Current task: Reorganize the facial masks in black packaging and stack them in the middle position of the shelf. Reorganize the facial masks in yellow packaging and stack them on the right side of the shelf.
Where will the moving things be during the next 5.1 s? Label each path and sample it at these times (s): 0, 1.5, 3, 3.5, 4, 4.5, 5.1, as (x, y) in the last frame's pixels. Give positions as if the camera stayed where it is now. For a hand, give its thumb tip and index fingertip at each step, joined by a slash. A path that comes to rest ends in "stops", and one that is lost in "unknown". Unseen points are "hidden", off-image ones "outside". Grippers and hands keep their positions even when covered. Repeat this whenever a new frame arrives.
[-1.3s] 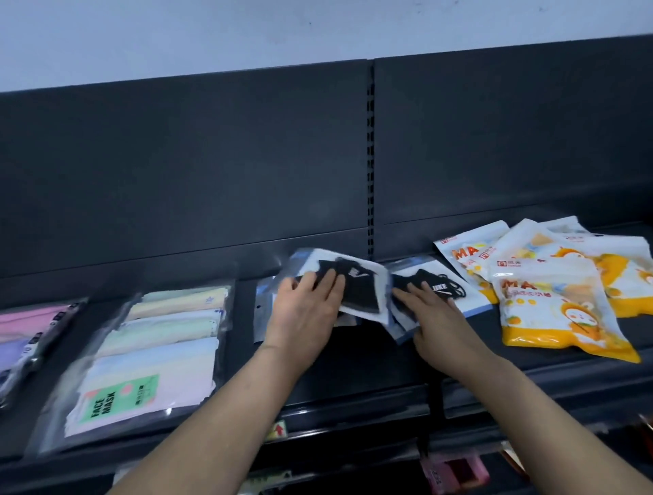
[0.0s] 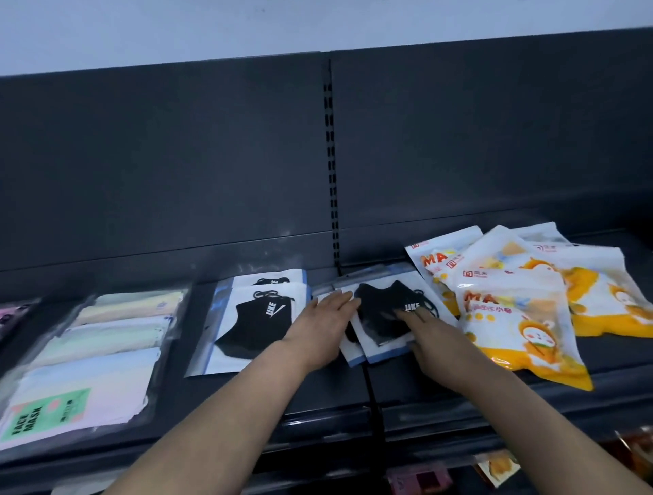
black mask pack: (345, 325) (270, 341) (284, 305) stops
black mask pack: (393, 309) (373, 297) (274, 357) (283, 361) stops
left hand: (329, 326)/(358, 289) (236, 388)/(271, 345) (257, 366)/(233, 334) (266, 371)/(239, 330) (135, 351)/(106, 324) (55, 380)/(18, 359) (379, 323)/(371, 288)
right hand: (417, 342)/(395, 306) (399, 320)/(368, 294) (279, 405)/(298, 325) (286, 411)/(308, 333) (191, 386)/(188, 352) (117, 414)/(151, 372) (423, 339)/(421, 305)

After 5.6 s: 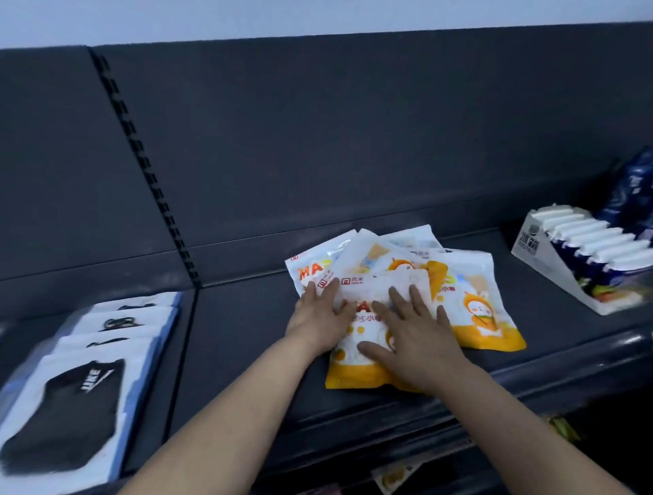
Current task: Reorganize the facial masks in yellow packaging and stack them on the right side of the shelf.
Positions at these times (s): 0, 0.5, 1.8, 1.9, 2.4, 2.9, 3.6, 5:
yellow mask pack: (375, 332) (451, 313) (272, 313) (270, 305) (258, 300) (221, 298) (245, 280) (245, 280)
yellow mask pack: (377, 259) (377, 259) (429, 262) (425, 261) (396, 276) (288, 297) (263, 320) (261, 317)
yellow mask pack: (318, 267) (369, 262) (352, 269) (352, 269) (352, 269) (352, 269) (352, 269) (420, 266)
yellow mask pack: (471, 301) (471, 301) (471, 301) (471, 301) (471, 301) (471, 301) (471, 301) (525, 285)
left hand: (355, 302)/(336, 276) (375, 279)/(365, 267) (288, 338)/(292, 306) (267, 333)/(287, 298) (262, 324)/(282, 281) (185, 303)/(188, 261) (257, 361)/(242, 311) (449, 272)/(388, 272)
right hand: (359, 340)/(372, 295) (420, 306)/(433, 268) (395, 308)/(387, 265) (406, 305)/(403, 259) (376, 313)/(389, 264) (314, 328)/(291, 298) (261, 351)/(263, 312) (463, 281)/(437, 258)

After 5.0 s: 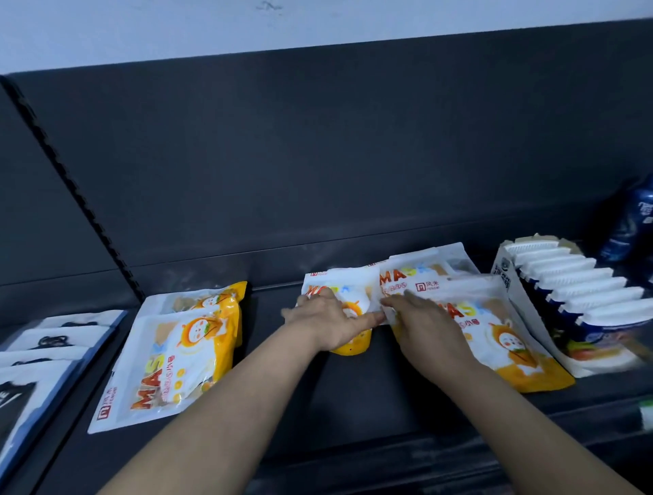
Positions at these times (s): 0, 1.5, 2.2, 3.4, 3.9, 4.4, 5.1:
yellow mask pack: (342, 306) (135, 414) (162, 385) (161, 404) (140, 398) stops
yellow mask pack: (485, 332) (478, 332) (478, 332) (478, 332) (478, 332) (498, 334) (495, 338)
yellow mask pack: hidden (353, 298) (353, 298) (353, 298) (353, 298) (347, 295) (327, 307)
left hand: (384, 313)/(330, 305) (153, 439)/(173, 379) (95, 385)/(118, 302) (134, 432)/(169, 368) (307, 360)/(319, 319) (362, 315)/(347, 304) (385, 277)/(369, 266)
right hand: (404, 323)/(380, 294) (173, 434)/(188, 397) (237, 337)/(212, 318) (179, 391)/(211, 352) (363, 356)/(371, 312) (428, 337)/(421, 292) (440, 347)/(449, 303)

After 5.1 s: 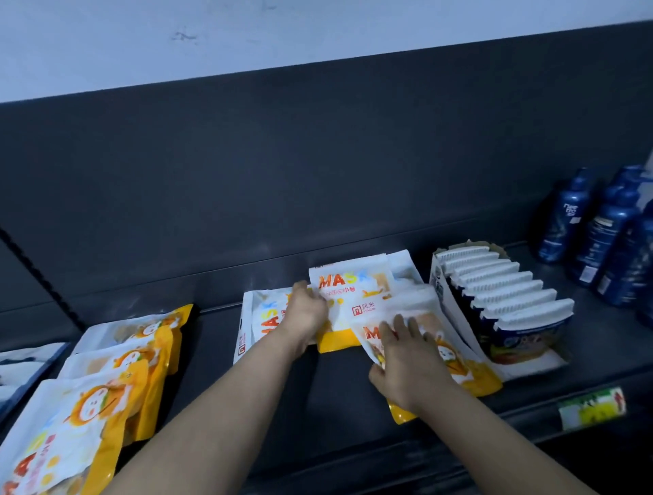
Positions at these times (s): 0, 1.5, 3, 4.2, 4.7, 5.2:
yellow mask pack: (428, 347) (353, 281) (286, 350) (276, 340) (287, 330) (286, 333)
yellow mask pack: (352, 294) (302, 332) (287, 295) (287, 295) (287, 295) (288, 301)
yellow mask pack: (402, 268) (402, 268) (386, 299) (286, 403) (294, 401) (298, 398)
left hand: (322, 292)/(310, 282) (307, 385)/(300, 354) (303, 381)/(305, 329) (279, 405)/(254, 326) (299, 313)/(289, 290) (282, 336)/(271, 306)
right hand: (373, 361)/(385, 315) (369, 314)/(370, 283) (386, 321)/(386, 289) (296, 401)/(326, 320) (289, 405)/(301, 328) (294, 409)/(317, 316)

